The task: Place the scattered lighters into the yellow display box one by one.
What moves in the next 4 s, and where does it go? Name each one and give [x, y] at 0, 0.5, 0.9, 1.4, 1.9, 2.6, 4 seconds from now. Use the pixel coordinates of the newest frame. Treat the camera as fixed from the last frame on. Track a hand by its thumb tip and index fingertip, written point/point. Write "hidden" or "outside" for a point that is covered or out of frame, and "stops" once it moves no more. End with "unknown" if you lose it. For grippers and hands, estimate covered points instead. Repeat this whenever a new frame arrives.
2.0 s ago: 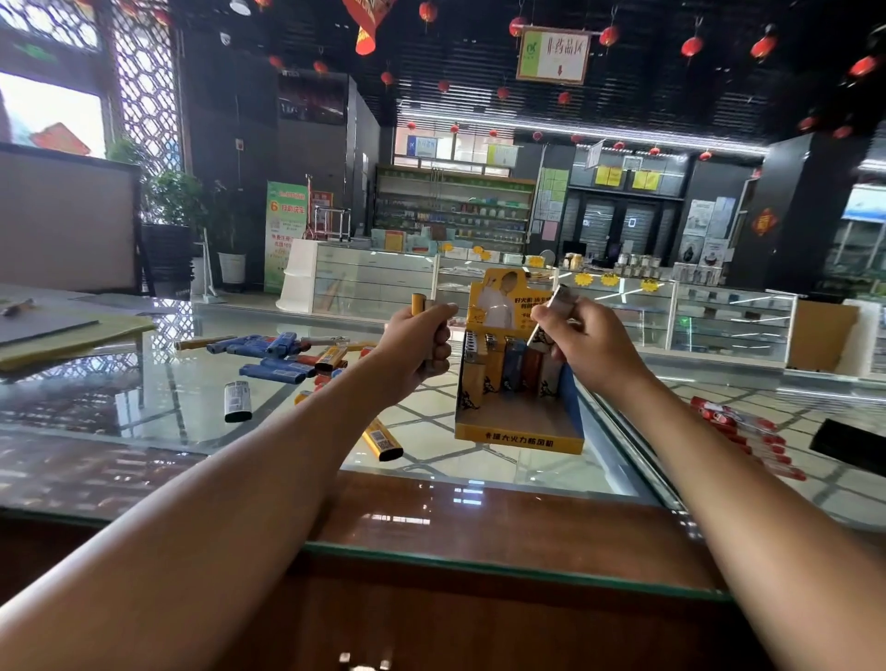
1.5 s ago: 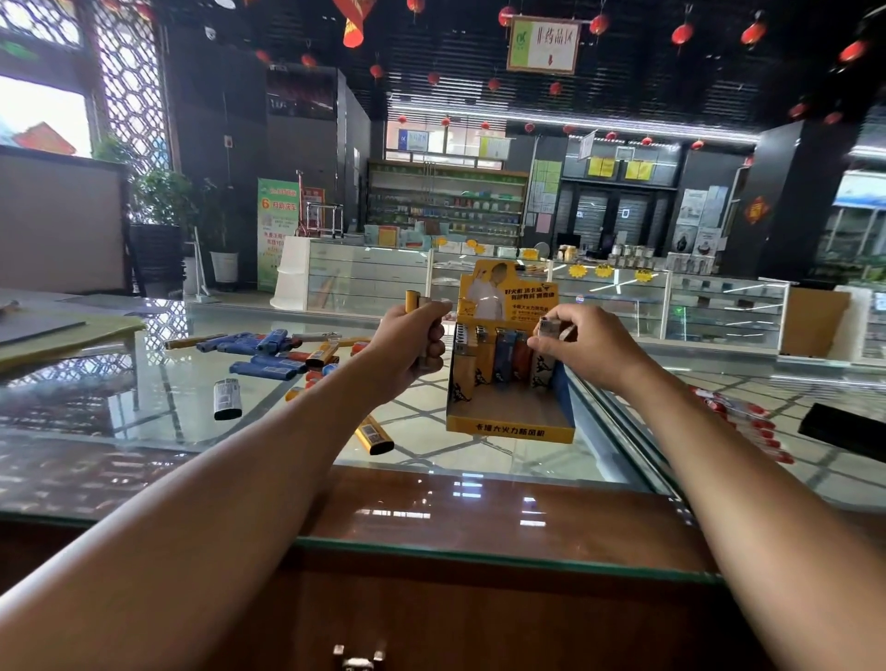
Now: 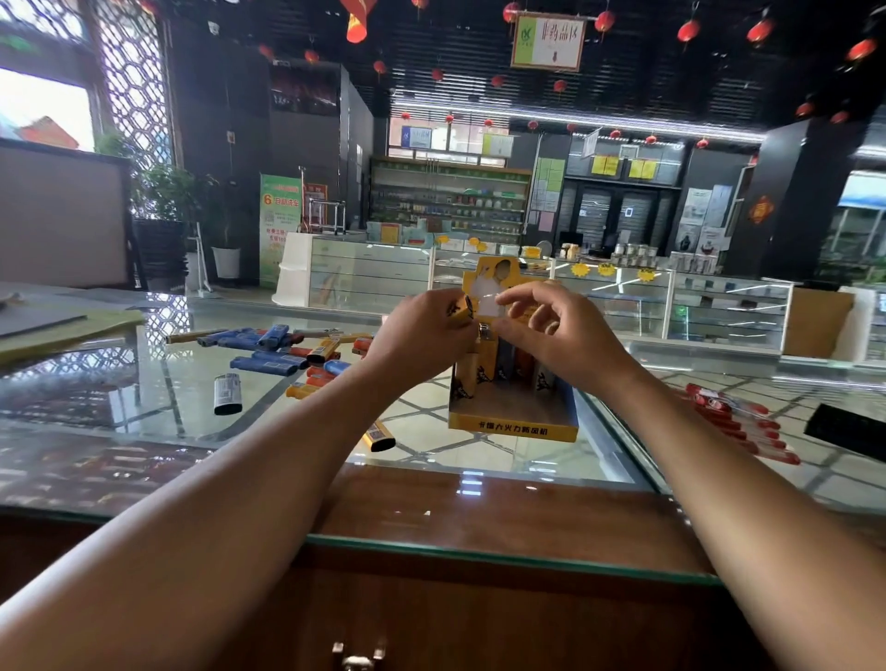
yellow lighter: [462, 307] [472, 312] [484, 301] [476, 318] [512, 313] [503, 331] [488, 358]
silver lighter: hidden hidden [448, 313] [445, 311] [448, 316] [449, 317] [471, 322]
left hand: [471, 320]/[459, 332] [482, 324]/[478, 315] [450, 311]/[445, 316] [455, 311]/[443, 324] [453, 317]/[439, 330] [455, 318]/[438, 331] [482, 324]/[475, 335]
right hand: [496, 318]/[498, 301] [482, 319]/[483, 297] [511, 307]/[514, 290] [488, 340]/[483, 319] [499, 326]/[506, 313] [502, 336]/[500, 315] [490, 305]/[487, 298]

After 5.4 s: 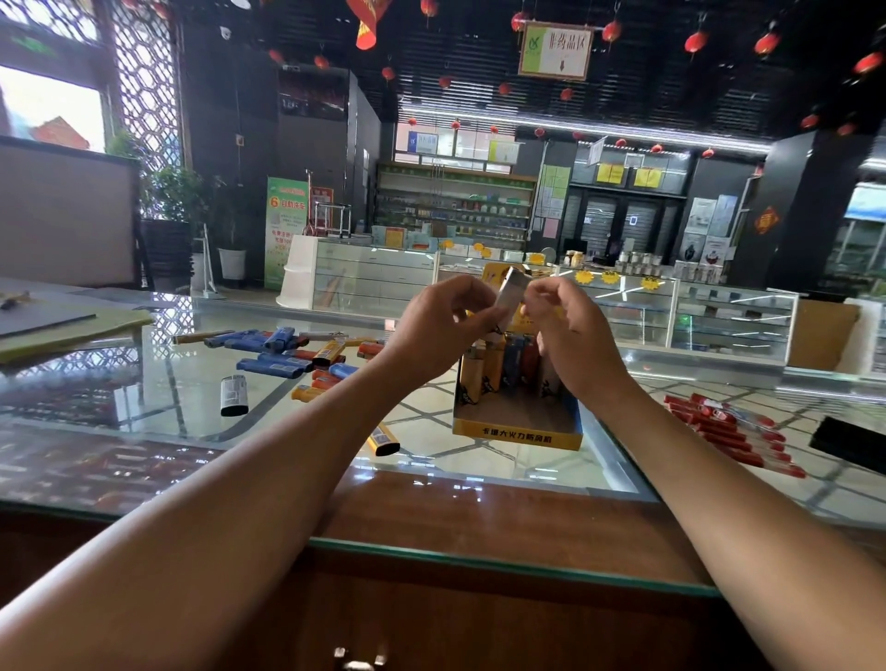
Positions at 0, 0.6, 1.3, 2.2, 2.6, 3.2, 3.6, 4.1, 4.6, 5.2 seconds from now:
silver lighter: [509, 295] [540, 330] [556, 371] [558, 363] stops
red lighter: [325, 380] [325, 380] [325, 380] [325, 380] [325, 380] [325, 380] [325, 380] [325, 380] [325, 380] [339, 403]
left hand: [505, 310]/[498, 312] [495, 338]/[496, 339] [495, 336]/[498, 336] [497, 335]/[498, 336] [494, 338]/[495, 336] [474, 322]/[485, 328] [456, 331]/[472, 324] [392, 340]/[403, 332] [309, 408]/[385, 359] [320, 409]/[377, 370]
right hand: [528, 289]/[522, 291] [546, 300]/[542, 303] [556, 335]/[553, 342] [537, 327]/[536, 325] [480, 405]/[485, 390] [476, 416]/[478, 399] [484, 405]/[480, 392] stops

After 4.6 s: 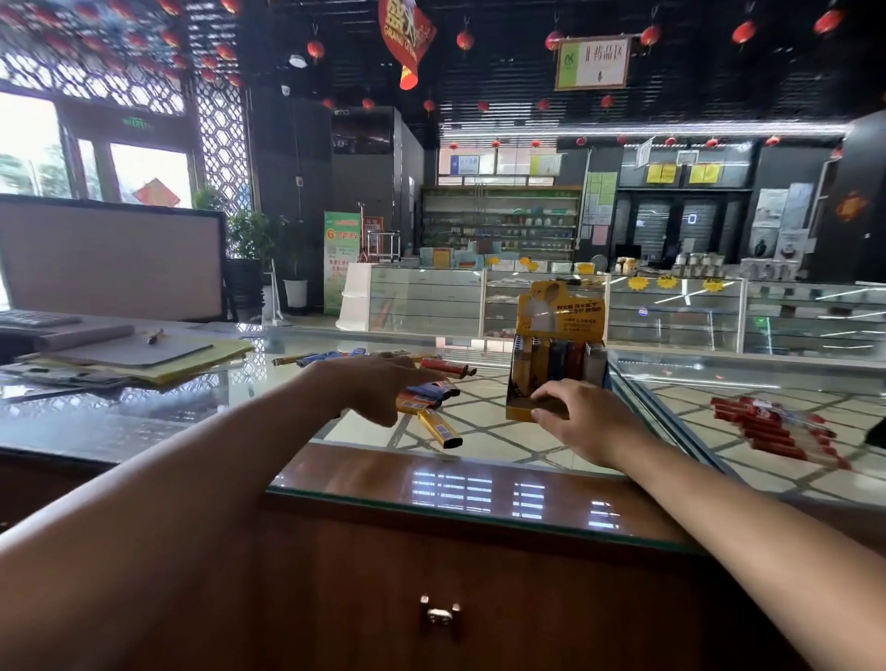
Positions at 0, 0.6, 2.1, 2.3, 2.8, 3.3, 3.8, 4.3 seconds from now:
blue lighter: [426, 392] [426, 392] hidden [519, 315] [499, 326] [507, 327] [520, 340] [532, 332]
red lighter: [411, 401] [417, 402] [494, 305] [503, 300] [496, 333] [505, 333] [517, 341] [526, 333]
left hand: [386, 413]/[445, 370] [394, 414]/[439, 380] [502, 318]/[508, 292] [513, 290]/[518, 279] [502, 287]/[510, 298] [528, 291]/[538, 303] [544, 323]/[551, 332] [547, 325]/[557, 334]
right hand: [534, 407]/[532, 395] [533, 408]/[532, 394] [531, 409]/[530, 396] [531, 410]/[531, 395] [533, 378]/[538, 360] [490, 380]/[521, 263] [504, 376]/[530, 270] [512, 370]/[530, 280]

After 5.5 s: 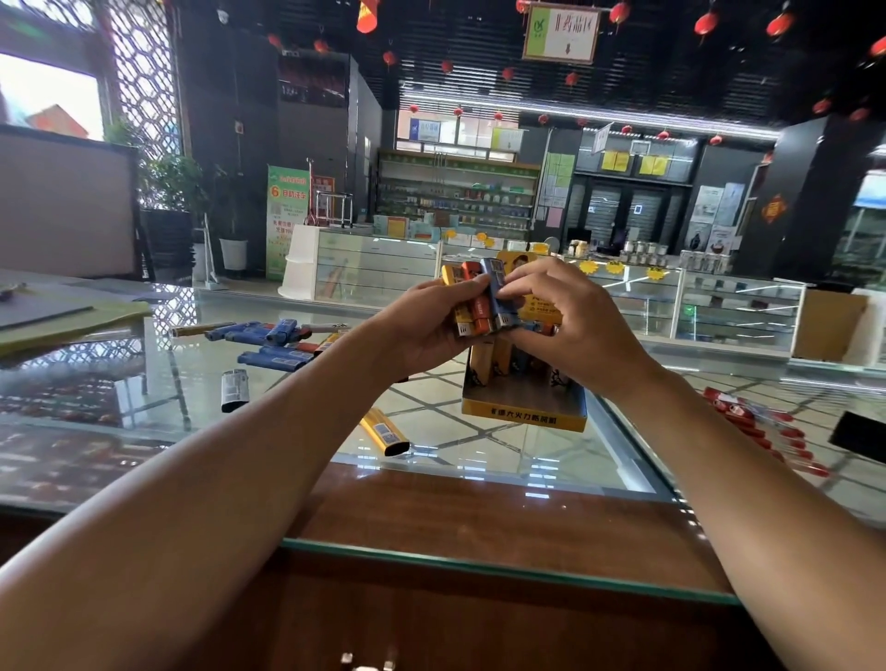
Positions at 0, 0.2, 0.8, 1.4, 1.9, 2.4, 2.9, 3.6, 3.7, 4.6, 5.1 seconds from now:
blue lighter: [500, 293] [503, 282] [543, 309] [523, 350] [521, 352] stops
red lighter: [479, 297] [477, 295] [471, 297] [467, 296] [467, 296] [468, 295] [469, 295] [483, 284] [485, 283] [525, 289] [545, 304]
yellow lighter: [458, 300] [454, 301] [450, 300] [448, 300] [448, 301] [449, 301] [450, 301] [460, 294] [460, 294] [471, 296] [478, 313]
left hand: [489, 283]/[498, 292] [484, 289]/[494, 293] [480, 288]/[492, 287] [476, 287]/[486, 287] [477, 288]/[487, 286] [479, 289]/[488, 288] [478, 288]/[489, 287] [481, 272]/[505, 274] [482, 272]/[507, 272] [492, 306]/[475, 329] [507, 322]/[484, 338]
right hand: [506, 330]/[502, 295] [517, 304]/[516, 278] [558, 291]/[555, 275] [525, 329]/[527, 314] [525, 327]/[528, 313] [522, 329]/[528, 315] [522, 317]/[524, 306] [488, 317]/[495, 320] [486, 322]/[490, 326] [560, 280]/[558, 285] [571, 273]/[566, 272]

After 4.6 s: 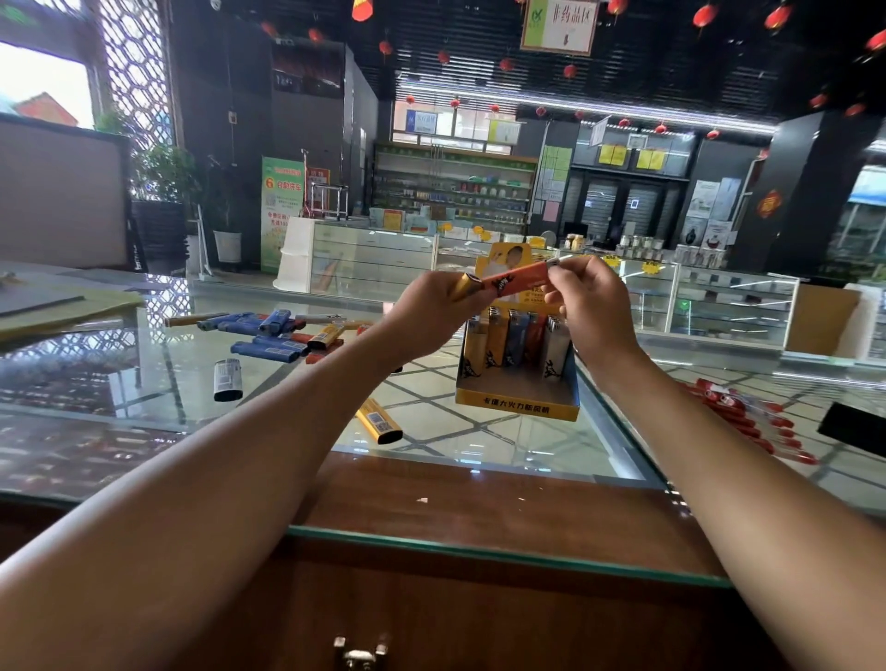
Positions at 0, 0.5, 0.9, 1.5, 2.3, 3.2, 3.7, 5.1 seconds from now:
red lighter: [519, 279] [539, 294] [546, 315] [538, 325] [536, 340] [535, 341] [534, 342] [534, 352]
yellow lighter: [465, 286] [472, 303] [473, 306] [474, 308] [477, 311] [477, 311] [476, 306] [495, 279]
left hand: [485, 296]/[469, 320] [500, 312]/[478, 329] [502, 317]/[478, 332] [501, 318]/[484, 335] [501, 320]/[482, 338] [501, 321]/[487, 339] [499, 319]/[482, 339] [473, 258]/[482, 278]
right hand: [554, 270]/[552, 275] [564, 264]/[559, 262] [557, 285]/[554, 283] [553, 293]/[553, 288] [538, 318]/[539, 311] [543, 315]/[540, 311] [542, 316]/[537, 308] [505, 303]/[507, 276]

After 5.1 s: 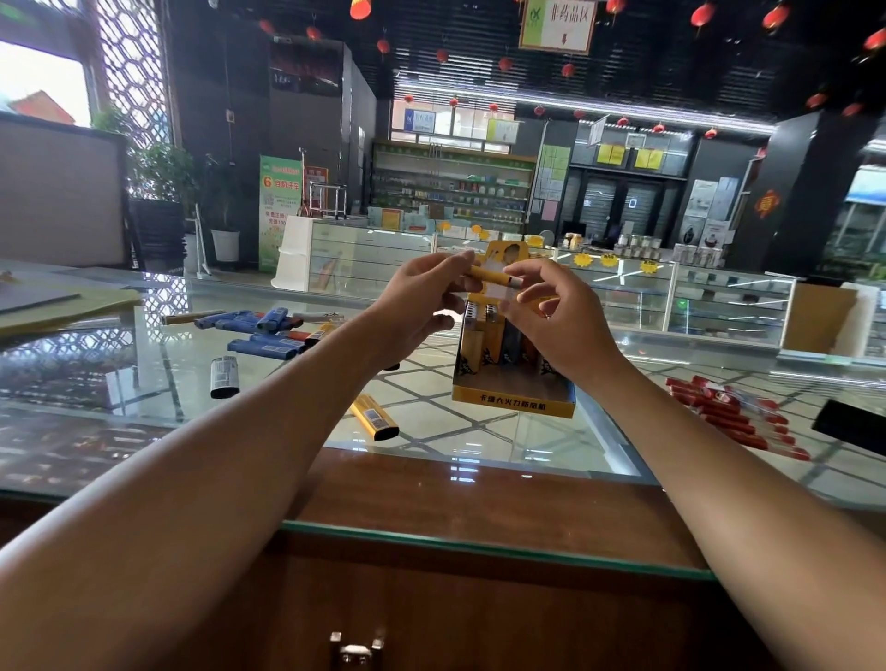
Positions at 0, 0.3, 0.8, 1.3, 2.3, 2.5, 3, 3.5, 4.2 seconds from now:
yellow lighter: [491, 277] [499, 276] [523, 306] [533, 313] [493, 342] [492, 342] [492, 343] [491, 332] [491, 332]
left hand: [469, 256]/[478, 275] [475, 265]/[481, 290] [479, 294]/[486, 292] [481, 317]/[489, 313] [482, 316]/[488, 313] [484, 317]/[488, 315] [480, 314]/[488, 309] [466, 286]/[485, 298] [330, 316]/[360, 323]
right hand: [501, 301]/[504, 274] [514, 281]/[513, 269] [531, 275]/[528, 269] [545, 284]/[543, 280] [502, 317]/[505, 308] [502, 318]/[503, 311] [504, 321]/[505, 314] [481, 353]/[494, 344] [471, 391]/[479, 382]

